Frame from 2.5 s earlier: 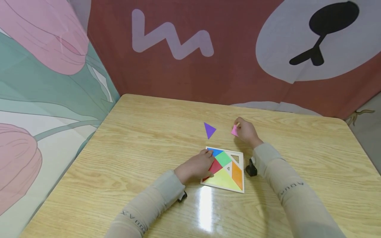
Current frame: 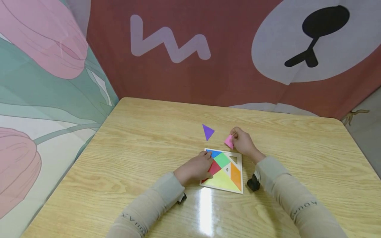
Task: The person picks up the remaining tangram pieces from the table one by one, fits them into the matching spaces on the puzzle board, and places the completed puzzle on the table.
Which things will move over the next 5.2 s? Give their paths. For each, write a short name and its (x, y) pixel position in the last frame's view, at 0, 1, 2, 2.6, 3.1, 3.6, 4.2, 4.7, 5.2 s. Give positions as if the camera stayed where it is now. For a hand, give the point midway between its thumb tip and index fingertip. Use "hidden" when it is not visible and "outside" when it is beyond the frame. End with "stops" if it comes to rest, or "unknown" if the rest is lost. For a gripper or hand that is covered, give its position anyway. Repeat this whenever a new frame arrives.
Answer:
small pink triangle tangram piece: (229, 142) (228, 145) (227, 149) (227, 150) (227, 152) (226, 154) (225, 156) (225, 158) (225, 161)
right hand: (233, 137) (232, 140) (232, 144) (231, 146) (230, 148) (230, 149) (228, 152) (229, 154) (228, 156)

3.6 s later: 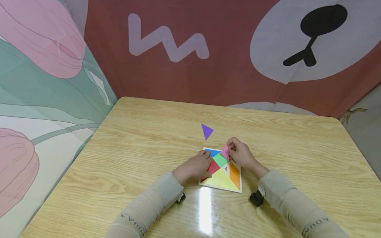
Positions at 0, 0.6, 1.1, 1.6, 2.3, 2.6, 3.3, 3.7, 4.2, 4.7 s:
small pink triangle tangram piece: (225, 153) (224, 156) (224, 158) (224, 160) (224, 162) (225, 163) (225, 165) stops
right hand: (229, 149) (227, 151) (228, 154) (227, 156) (228, 158) (228, 159) (228, 162) stops

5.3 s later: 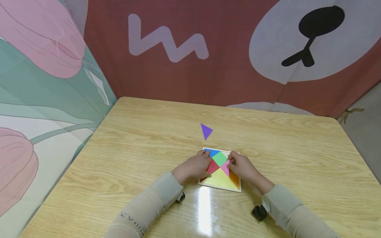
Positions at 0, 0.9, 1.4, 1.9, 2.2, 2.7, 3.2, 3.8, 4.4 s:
right hand: (230, 164) (230, 165) (227, 163) (225, 155) (225, 149) (223, 145) (222, 143) (218, 142) (214, 140)

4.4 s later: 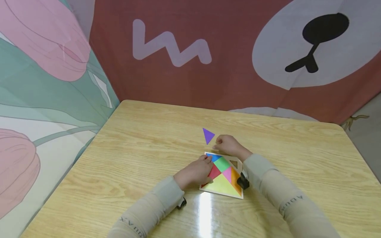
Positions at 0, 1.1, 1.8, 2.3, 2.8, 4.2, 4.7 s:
purple triangle tangram piece: (208, 136) (208, 135) (208, 135) (208, 137) (210, 137) (214, 141) (216, 142)

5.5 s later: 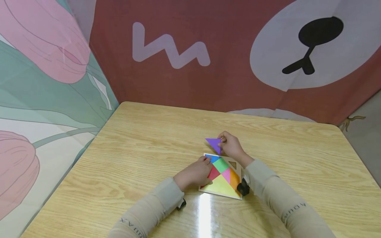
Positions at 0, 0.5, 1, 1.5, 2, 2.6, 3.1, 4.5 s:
purple triangle tangram piece: (215, 144) (218, 146) (220, 148) (223, 149) (223, 151) (227, 154) (227, 155) (231, 160)
right hand: (220, 142) (222, 145) (225, 147) (227, 148) (228, 150) (231, 152) (232, 154) (235, 159)

